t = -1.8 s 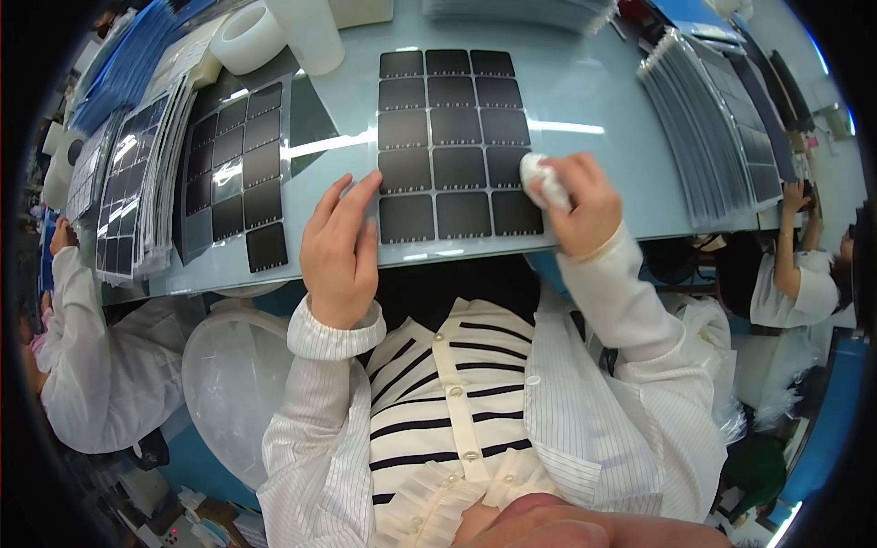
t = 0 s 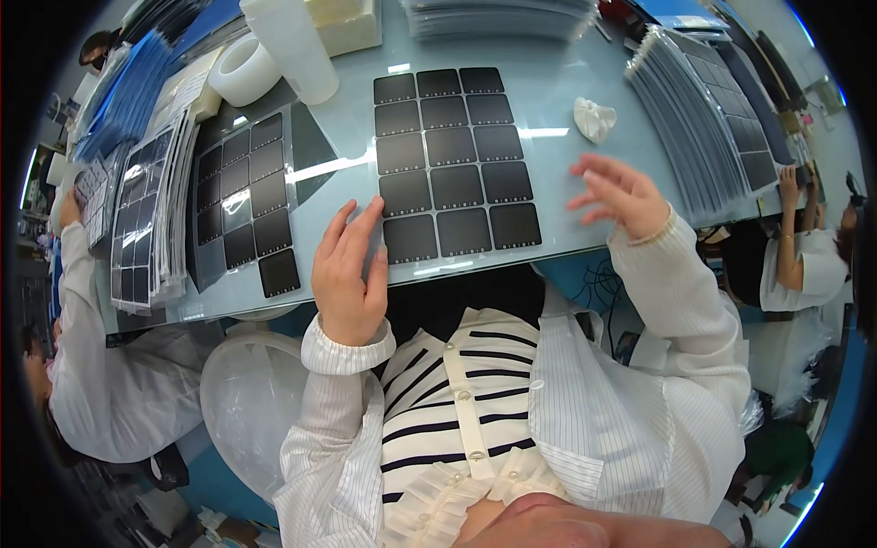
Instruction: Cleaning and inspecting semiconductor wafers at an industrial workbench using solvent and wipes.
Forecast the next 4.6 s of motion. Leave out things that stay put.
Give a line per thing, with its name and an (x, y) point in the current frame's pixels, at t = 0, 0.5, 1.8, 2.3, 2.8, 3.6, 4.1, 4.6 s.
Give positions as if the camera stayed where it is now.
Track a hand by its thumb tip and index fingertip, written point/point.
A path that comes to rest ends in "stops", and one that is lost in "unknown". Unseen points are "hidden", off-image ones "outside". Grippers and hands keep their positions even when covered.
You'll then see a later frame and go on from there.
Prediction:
clear sheet of dark square panels: (451, 155) (453, 156) (744, 117) (728, 106) stops
clear sheet of dark square panels: hidden hidden outside outside outside (436, 244) (459, 244) (488, 236)
single dark square panel: hidden hidden hidden hidden hidden (327, 181) (374, 204) (399, 215)
left hand: (375, 253)/(381, 205) (376, 253)/(382, 204) (379, 251)/(374, 212) (381, 252)/(375, 213) (382, 243)/(377, 210) (333, 231)/(372, 196) (376, 258)/(364, 207) (385, 271)/(386, 254)
right hand: (592, 169)/(584, 154) (540, 200)/(539, 194) (789, 188)/(794, 183) (783, 153)/(792, 156) outside (535, 224)/(514, 225) (560, 181)/(548, 181) (588, 207)/(573, 214)

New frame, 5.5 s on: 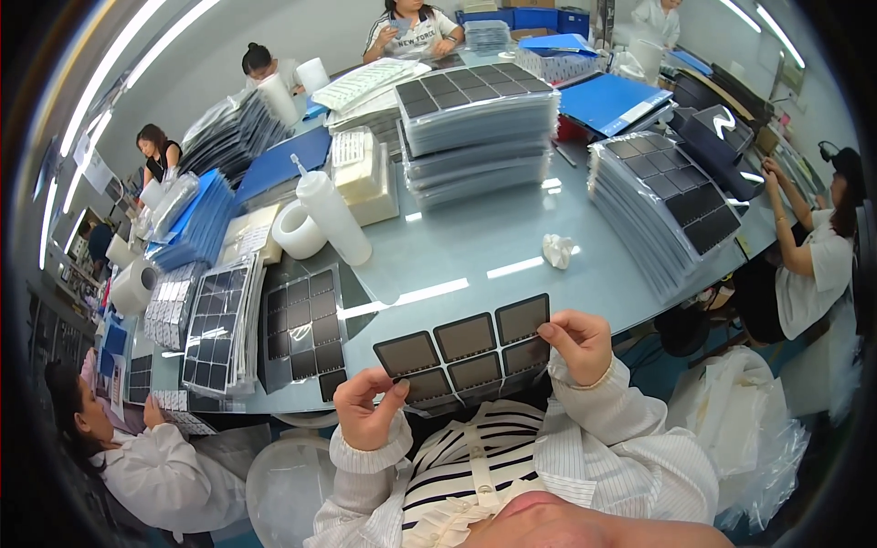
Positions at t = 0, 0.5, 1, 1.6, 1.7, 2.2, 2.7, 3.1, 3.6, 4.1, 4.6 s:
clear sheet of dark square panels: (473, 367) (469, 346) (474, 346) (466, 360) (460, 360) (439, 365) (449, 362) (485, 366) (512, 348) (482, 369) (453, 374)
single dark square panel: (407, 355) (400, 334) (404, 336) (403, 357) (398, 359) (386, 347) (391, 341) (429, 349) (464, 340) (429, 371) (392, 368)
left hand: (402, 386)/(399, 378) (397, 365)/(395, 356) (402, 367)/(400, 362) (401, 390)/(402, 384) (394, 392)/(396, 382) (368, 378)/(380, 366) (374, 372)/(383, 369) (413, 386)/(410, 390) (444, 377)/(440, 379) (404, 363)/(420, 368) (375, 351)/(388, 344)
right hand: (542, 329)/(538, 332) (534, 301)/(530, 309) (523, 295)/(527, 300) (514, 296)/(518, 306) (517, 302)/(523, 313) (525, 332)/(538, 344) (533, 341)/(543, 350) (566, 343)/(573, 351) (587, 330)/(596, 335) (554, 339)/(562, 342) (522, 347)/(527, 351)

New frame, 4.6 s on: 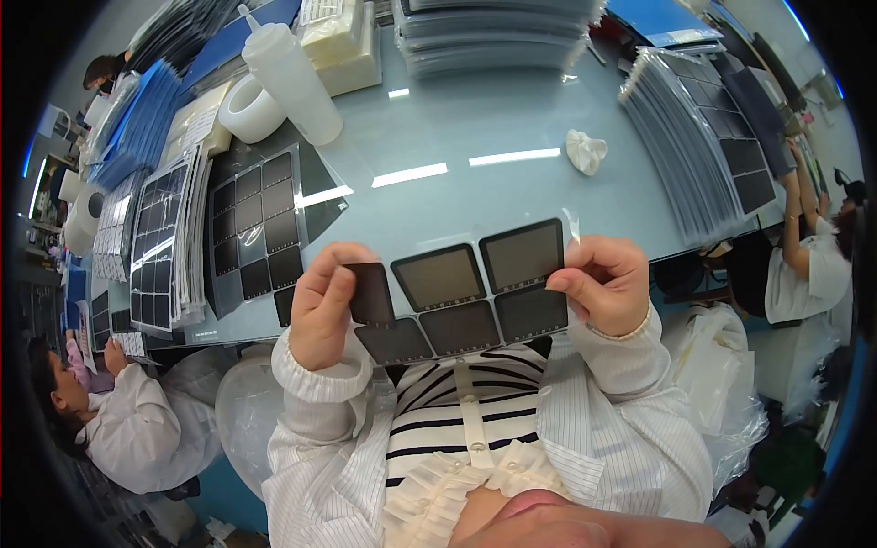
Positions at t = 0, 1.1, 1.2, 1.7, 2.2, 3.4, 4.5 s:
clear sheet of dark square panels: (455, 308) (464, 279) (453, 278) (431, 316) (430, 323) (438, 315) (448, 276)
single dark square panel: (367, 292) (304, 279) (325, 289) (287, 323) (281, 334) (295, 326) (322, 346)
left hand: (344, 268)/(362, 256) (294, 260)/(325, 243) (317, 268)/(349, 258) (325, 310)/(317, 289) (320, 322)/(309, 299) (337, 307)/(326, 289) (356, 333)/(324, 272)
right hand: (551, 278)/(554, 283) (565, 265)/(564, 276) (558, 268)/(559, 277) (538, 315)/(550, 313) (543, 325)/(549, 316) (553, 300)/(546, 309) (570, 220)/(554, 202)

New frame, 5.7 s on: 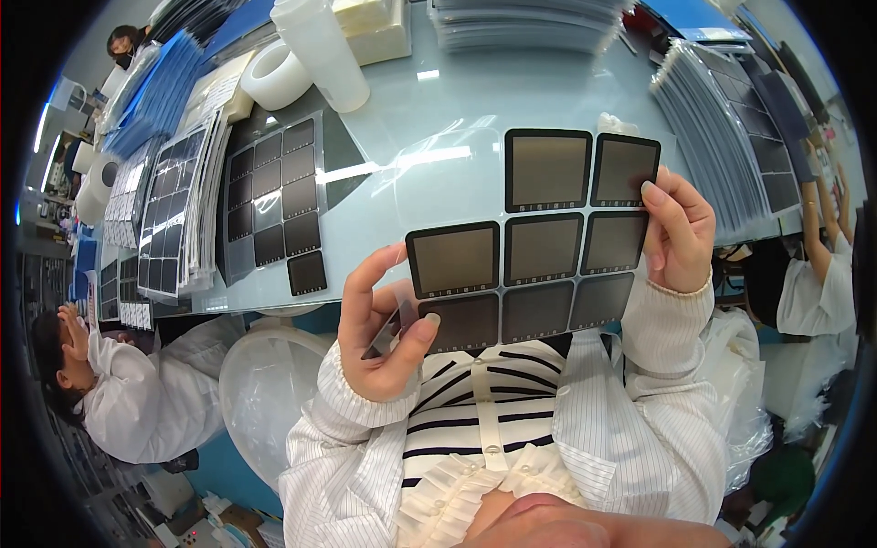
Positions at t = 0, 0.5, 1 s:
clear sheet of dark square panels: (540, 249) (550, 251) (537, 273)
left hand: (427, 321)/(391, 243) (438, 328)/(402, 248) (430, 313)/(426, 315)

